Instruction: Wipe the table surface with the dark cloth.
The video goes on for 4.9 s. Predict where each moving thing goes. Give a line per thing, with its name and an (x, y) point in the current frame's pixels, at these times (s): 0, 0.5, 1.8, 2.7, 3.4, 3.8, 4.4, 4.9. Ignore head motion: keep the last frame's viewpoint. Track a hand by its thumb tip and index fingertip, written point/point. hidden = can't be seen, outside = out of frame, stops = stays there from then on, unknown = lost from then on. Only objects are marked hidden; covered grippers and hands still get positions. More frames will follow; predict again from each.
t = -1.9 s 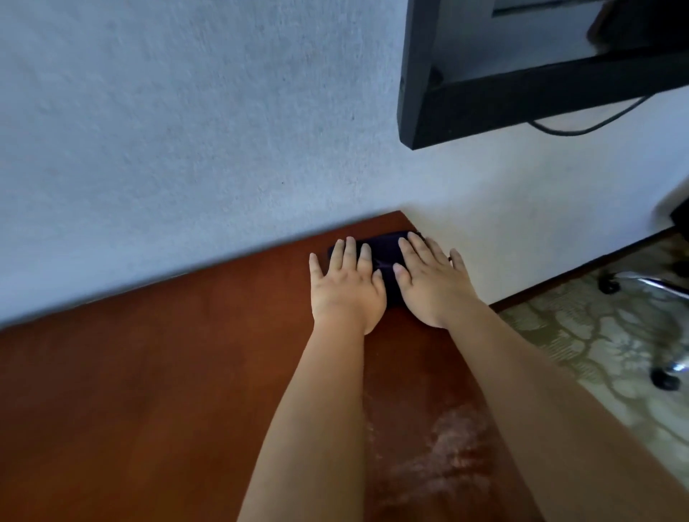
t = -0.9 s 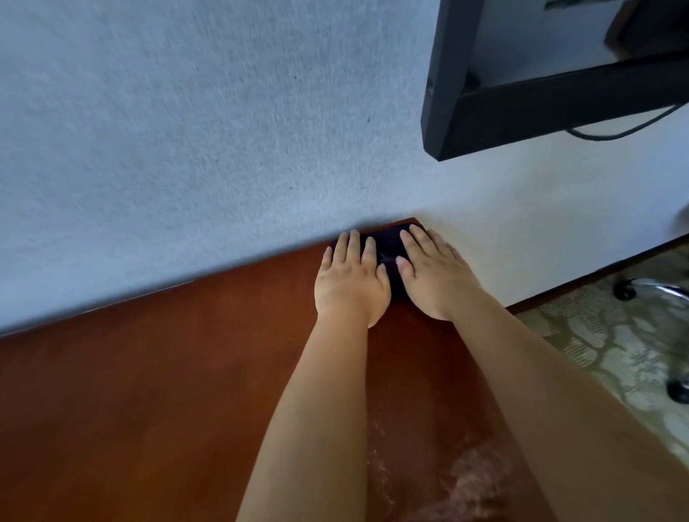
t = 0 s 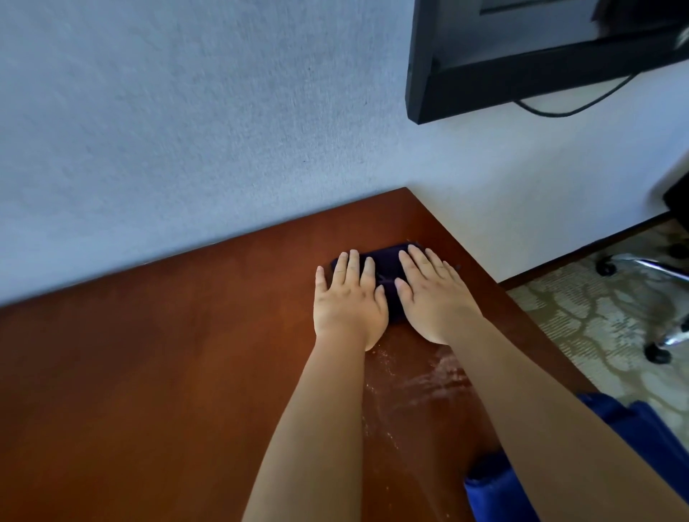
dark purple cloth: (383, 283) (371, 224) (360, 267) (367, 335) (385, 285) (402, 290) (424, 371) (456, 294)
left hand: (378, 281)/(367, 250) (364, 222)/(354, 201) (352, 266)/(341, 240) (360, 338)/(345, 301) (380, 287)/(366, 256) (395, 292)/(381, 260) (422, 372)/(407, 326) (453, 291)/(441, 258)
right hand: (399, 275)/(402, 245) (382, 216)/(384, 195) (371, 258)/(372, 231) (382, 328)/(384, 290) (398, 277)/(396, 247) (415, 286)/(416, 254) (443, 364)/(445, 320) (471, 291)/(474, 259)

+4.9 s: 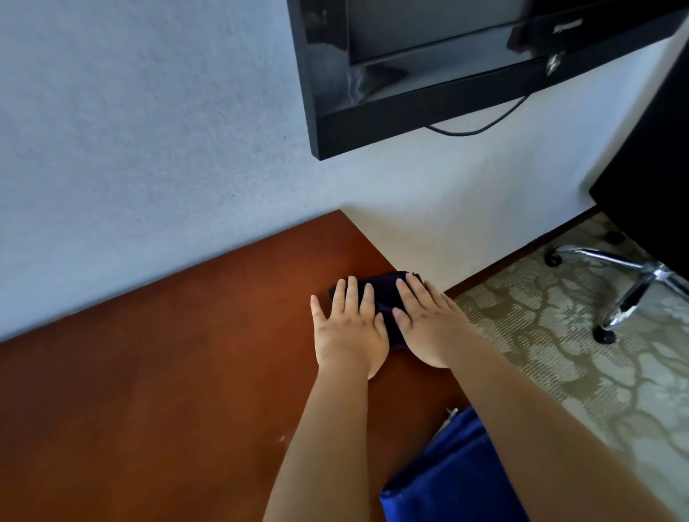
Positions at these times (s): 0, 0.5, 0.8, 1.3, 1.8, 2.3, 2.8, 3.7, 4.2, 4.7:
dark purple cloth: (383, 310) (373, 360) (332, 404) (292, 511) (301, 414) (292, 503) outside (292, 426) (323, 398) (389, 381)
left hand: (378, 308)/(368, 277) (365, 361)/(357, 322) (320, 410)/(314, 362) (285, 518)/(277, 445) (290, 423)/(279, 374) outside/(262, 455) outside (283, 433)/(265, 385) (315, 404)/(294, 362) (381, 381)/(363, 339)
right hand: (396, 306)/(399, 274) (387, 354)/(396, 313) (344, 397)/(354, 349) outside/(320, 426) (309, 403)/(316, 353) (302, 495)/(306, 426) outside (300, 415)/(301, 364) (333, 390)/(329, 344) (402, 371)/(396, 327)

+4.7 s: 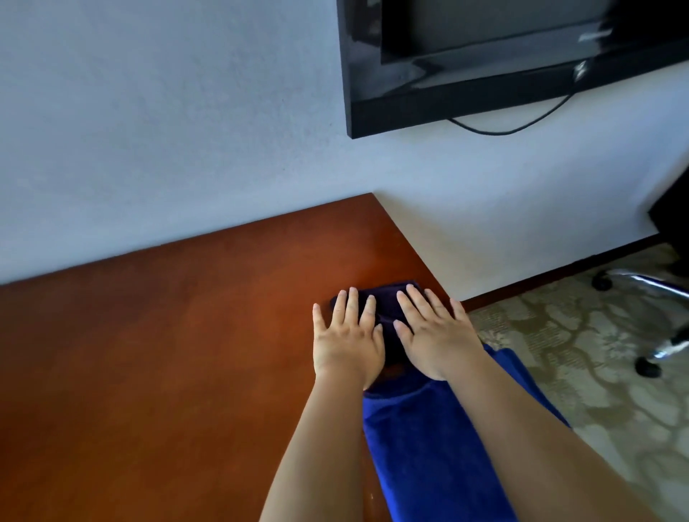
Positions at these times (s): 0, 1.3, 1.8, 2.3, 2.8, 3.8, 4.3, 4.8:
dark purple cloth: (385, 324) (370, 286) (359, 232) (357, 251) (325, 344) outside outside outside
left hand: (378, 320)/(370, 289) (362, 284)/(359, 259) (353, 229)/(349, 212) (350, 249)/(347, 229) (315, 347)/(312, 313) outside outside/(266, 486) outside
right hand: (397, 315)/(399, 284) (379, 278)/(386, 252) (367, 225)/(373, 207) (366, 245)/(375, 223) (334, 335)/(346, 300) outside/(344, 515) outside/(316, 461) outside/(231, 482)

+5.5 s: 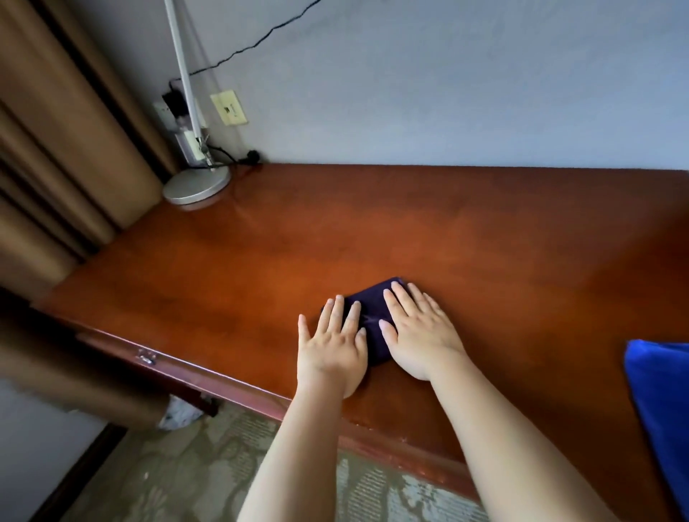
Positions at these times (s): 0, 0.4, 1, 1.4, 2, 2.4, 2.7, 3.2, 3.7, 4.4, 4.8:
dark purple cloth: (374, 322) (312, 324) (218, 307) (141, 289) (93, 277) (116, 252) (144, 234) (176, 239) (222, 260) (287, 205) (322, 183)
left hand: (360, 324)/(354, 294) (297, 326)/(290, 298) (200, 306)/(194, 286) (125, 289)/(120, 275) (77, 278)/(67, 268) (105, 252)/(94, 244) (135, 233)/(123, 227) (167, 238)/(158, 230) (212, 257)/(206, 242) (280, 202)/(274, 191) (317, 180)/(311, 170)
right hand: (381, 314)/(387, 281) (317, 317)/(323, 285) (219, 299)/(226, 272) (144, 281)/(150, 260) (93, 270)/(95, 253) (118, 244)/(119, 230) (147, 225)/(147, 213) (180, 231)/(183, 215) (228, 251)/(234, 232) (293, 198)/(297, 184) (330, 176)/(334, 164)

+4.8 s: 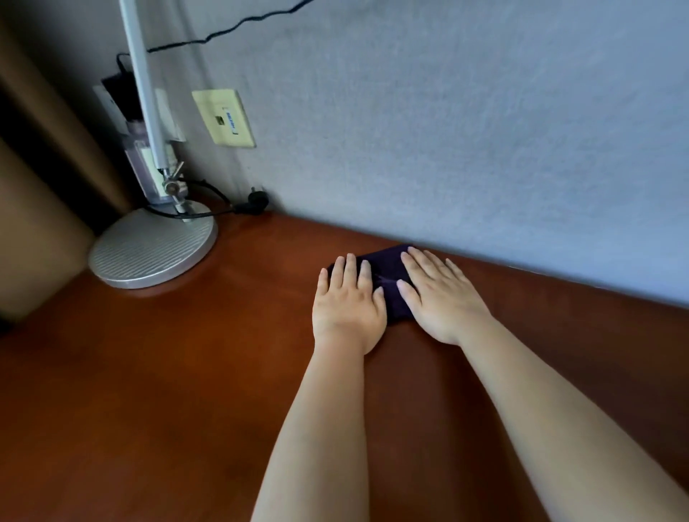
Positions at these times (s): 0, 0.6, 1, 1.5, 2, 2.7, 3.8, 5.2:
dark purple cloth: (383, 284) (477, 440) (499, 504) (542, 374) (581, 318) outside outside outside
left hand: (377, 283)/(362, 253) (472, 450)/(448, 384) (497, 519)/(469, 435) (542, 376)/(515, 326) (580, 311)/(556, 274) outside/(680, 452) outside outside
right hand: (401, 277)/(405, 247) (507, 441)/(511, 379) (538, 509)/(540, 432) (573, 370)/(570, 323) (613, 312)/(610, 276) outside outside outside

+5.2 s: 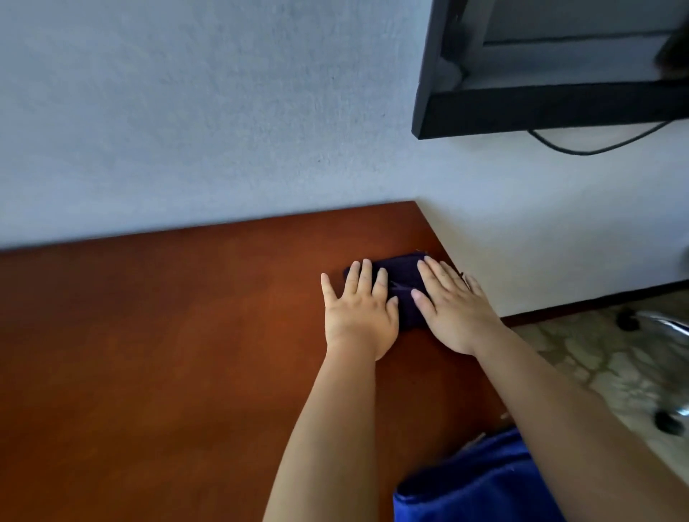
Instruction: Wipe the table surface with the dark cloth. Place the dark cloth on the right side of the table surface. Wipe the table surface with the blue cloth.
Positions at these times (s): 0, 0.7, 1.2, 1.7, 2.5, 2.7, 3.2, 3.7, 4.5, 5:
dark purple cloth: (399, 291) (435, 380) (452, 398) (452, 398) (452, 398) (452, 398) (452, 398) (452, 398) hidden hidden
blue cloth: (490, 495) (490, 495) (490, 495) (500, 517) outside outside outside outside outside outside
left hand: (392, 292)/(382, 262) (434, 394)/(418, 344) outside/(459, 438) outside/(429, 500) outside outside outside outside outside unknown
right hand: (416, 288)/(421, 257) (462, 382)/(466, 336) outside/(526, 436) outside/(508, 482) outside outside outside outside outside outside

